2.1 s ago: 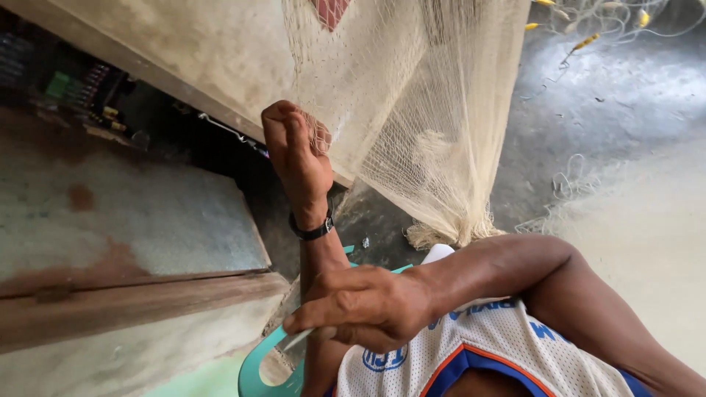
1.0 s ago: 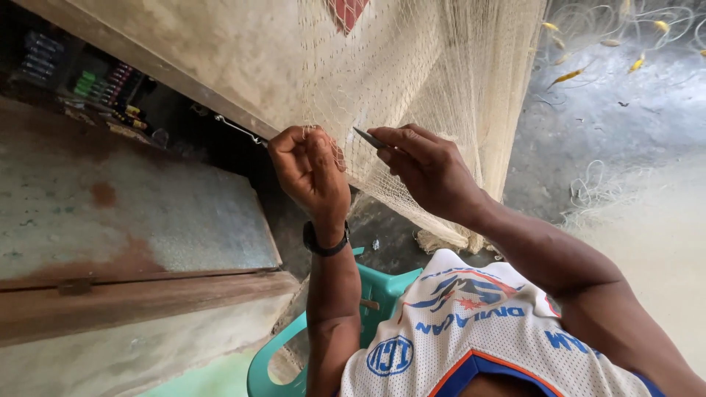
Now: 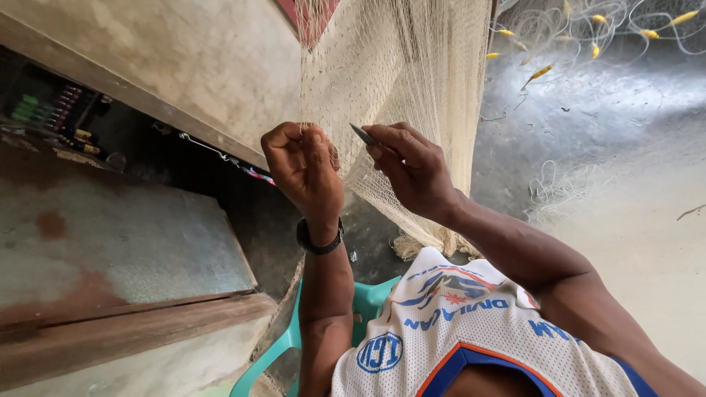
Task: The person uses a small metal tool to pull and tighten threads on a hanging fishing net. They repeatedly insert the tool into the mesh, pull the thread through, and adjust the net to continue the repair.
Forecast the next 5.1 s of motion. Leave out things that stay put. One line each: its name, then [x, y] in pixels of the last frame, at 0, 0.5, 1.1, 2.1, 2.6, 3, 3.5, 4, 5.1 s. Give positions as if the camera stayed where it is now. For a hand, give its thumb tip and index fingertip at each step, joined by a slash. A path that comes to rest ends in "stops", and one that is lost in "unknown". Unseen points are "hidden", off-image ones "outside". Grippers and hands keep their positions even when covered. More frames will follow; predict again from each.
cream mesh fishing net: [406, 105] [405, 105] [401, 93] [395, 108] [382, 114] [387, 115] [388, 120] [386, 119] [372, 121]
small gray pointed netting needle: [368, 139] [365, 138] [404, 134] [397, 141] [422, 157] [382, 218] [372, 205] [374, 201] [389, 228]
left hand: [318, 135]/[308, 133] [315, 137]/[305, 135] [351, 136]/[339, 134] [371, 143]/[368, 134] [338, 168]/[342, 156] [335, 173]/[334, 161] [333, 176]/[332, 165] [331, 174]/[331, 163] [308, 173]/[313, 155]
right hand: [375, 147]/[367, 131] [373, 146]/[366, 130] [406, 141]/[404, 128] [400, 144]/[397, 134] [423, 168]/[416, 151] [373, 223]/[364, 203] [375, 211]/[360, 193] [375, 206]/[361, 188] [388, 233]/[367, 219]

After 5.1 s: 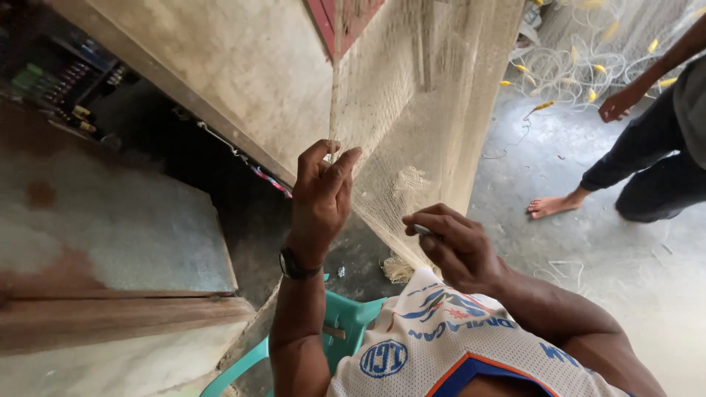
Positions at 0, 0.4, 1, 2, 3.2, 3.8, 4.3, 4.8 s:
cream mesh fishing net: [419, 127] [413, 131] [361, 167] [443, 97] [453, 122] [486, 96] [482, 100] [454, 97]
small gray pointed netting needle: [424, 230] [418, 209] [371, 111] [520, 66] [563, 128] [575, 115] [581, 100] [570, 91]
left hand: [347, 168]/[357, 150] [311, 135]/[308, 117] [254, 129]/[257, 133] [397, 36]/[405, 26] [407, 24]/[386, 48] outside/[400, 5] [371, 10]/[370, 22] [365, 29]/[365, 38]
right hand: [422, 235]/[402, 219] [402, 217]/[392, 196] [335, 109]/[339, 118] [498, 52]/[504, 61] [601, 106]/[595, 112] [623, 48]/[608, 75] [585, 49]/[574, 74] [572, 41]/[564, 67]

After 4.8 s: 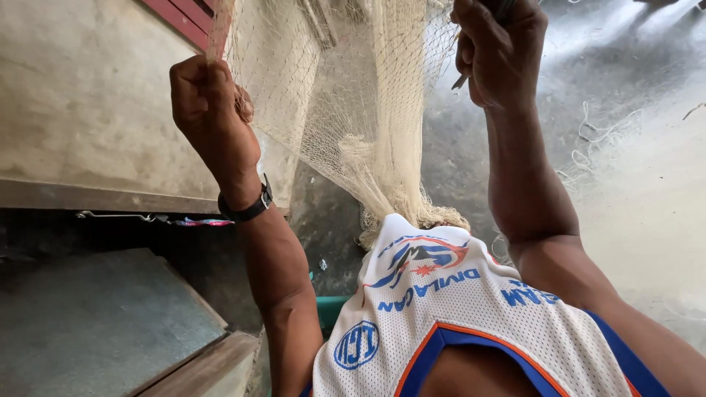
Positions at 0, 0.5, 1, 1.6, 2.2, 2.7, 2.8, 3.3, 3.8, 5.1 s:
cream mesh fishing net: [359, 105] [373, 94] [378, 90] [372, 81] [383, 88] [378, 88] [373, 90] [367, 91] [353, 97] [364, 115]
small gray pointed netting needle: [477, 53] [489, 29] [482, 39] [484, 46] [476, 52] [467, 56] [465, 56] [456, 55] [416, 69] [442, 71]
left hand: [216, 67]/[222, 76] [211, 65]/[213, 75] [281, 91]/[266, 95] [279, 83]/[271, 83] [323, 82]/[329, 78] [326, 76]/[325, 77] [326, 78]/[323, 81] [324, 90]/[317, 87] [303, 103]/[305, 107] [335, 79]/[336, 82]
right hand: outside/[461, 27] [447, 12]/[454, 9] [434, 34]/[443, 27] [433, 47]/[440, 40] [427, 53]/[434, 48] [418, 58]/[425, 53] [416, 59]/[424, 54] [406, 61]/[415, 58] [374, 77]/[379, 72] [389, 78]/[399, 73]

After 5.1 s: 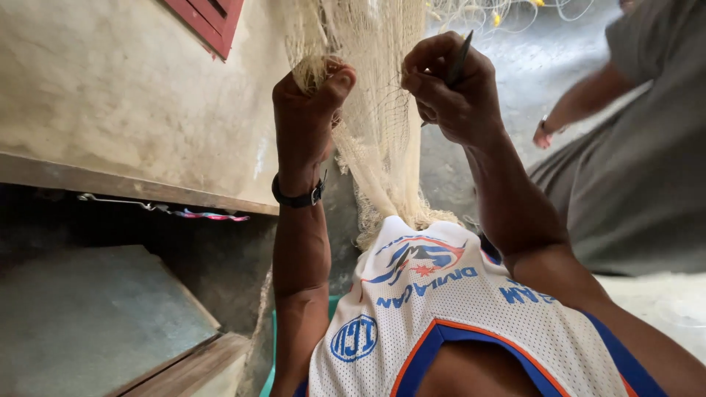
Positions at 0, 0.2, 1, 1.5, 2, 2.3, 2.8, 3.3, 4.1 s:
cream mesh fishing net: [375, 110] [373, 111] [375, 116] [363, 118] [367, 115] [373, 105] [366, 110] stops
small gray pointed netting needle: [455, 71] [460, 69] [424, 76] [415, 82] [418, 90] [419, 91] [418, 89] [421, 87] [410, 91]
left hand: [349, 74]/[350, 76] [355, 71]/[359, 74] [366, 69]/[369, 69] [343, 79]/[342, 77] [351, 84]/[350, 88] [355, 79]/[355, 79] [326, 80]/[332, 77] [323, 84]/[322, 90] [315, 81]/[326, 74]
right hand: [402, 75]/[413, 71] [408, 71]/[420, 65] [392, 85]/[381, 67] [372, 95]/[392, 91] [381, 102]/[381, 93] [382, 101]/[386, 92] [381, 101]/[385, 91] [383, 97]/[388, 89] [374, 103]/[377, 94]

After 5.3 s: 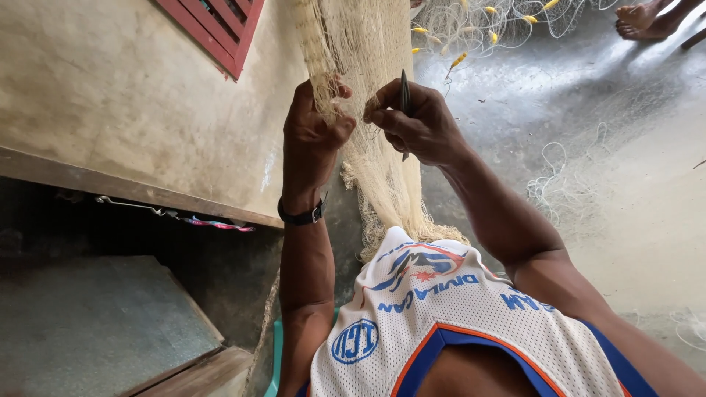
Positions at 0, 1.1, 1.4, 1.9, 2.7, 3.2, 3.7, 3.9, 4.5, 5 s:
cream mesh fishing net: [370, 132] [360, 125] [359, 125] [360, 124] [356, 121] [364, 117] [366, 116] [366, 117] [363, 120] [367, 115]
small gray pointed netting needle: [405, 108] [399, 116] [404, 113] [405, 115] [409, 113] [414, 113] [415, 115] [417, 115] [412, 121] [407, 118]
left hand: [353, 117]/[337, 77] [335, 121]/[321, 112] [335, 130]/[321, 112] [322, 133]/[307, 108] [309, 119]/[282, 114] [333, 125]/[320, 122] [333, 114]/[339, 96] [332, 112]/[334, 91] [339, 101]/[328, 95] [337, 126]/[340, 134]
right hand: [371, 115]/[371, 107] [370, 125]/[366, 120] [370, 120]/[372, 113] [371, 123]/[377, 115] [374, 122]/[380, 114] [379, 122]/[386, 113] [379, 124]/[385, 117] [381, 125]/[388, 116] [377, 131]/[385, 125] [374, 133]/[377, 124]

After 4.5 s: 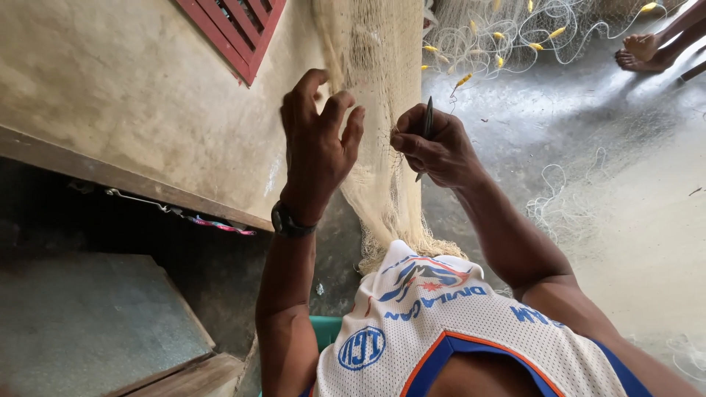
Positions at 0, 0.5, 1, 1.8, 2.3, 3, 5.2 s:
small gray pointed netting needle: [427, 130] [422, 128] [423, 129] [430, 115] [428, 113] hidden [313, 311]
left hand: [360, 107]/[350, 100] [356, 130]/[358, 138] [351, 113]/[352, 116] [368, 100]/[369, 77] [376, 100]/[367, 79] [340, 106]/[350, 92] [346, 115]/[344, 108]
right hand: [393, 138]/[400, 133] [389, 140]/[393, 132] [390, 141]/[392, 133] [397, 119]/[403, 112] [396, 123]/[403, 120] [496, 250]/[464, 228] [343, 287]/[307, 283]

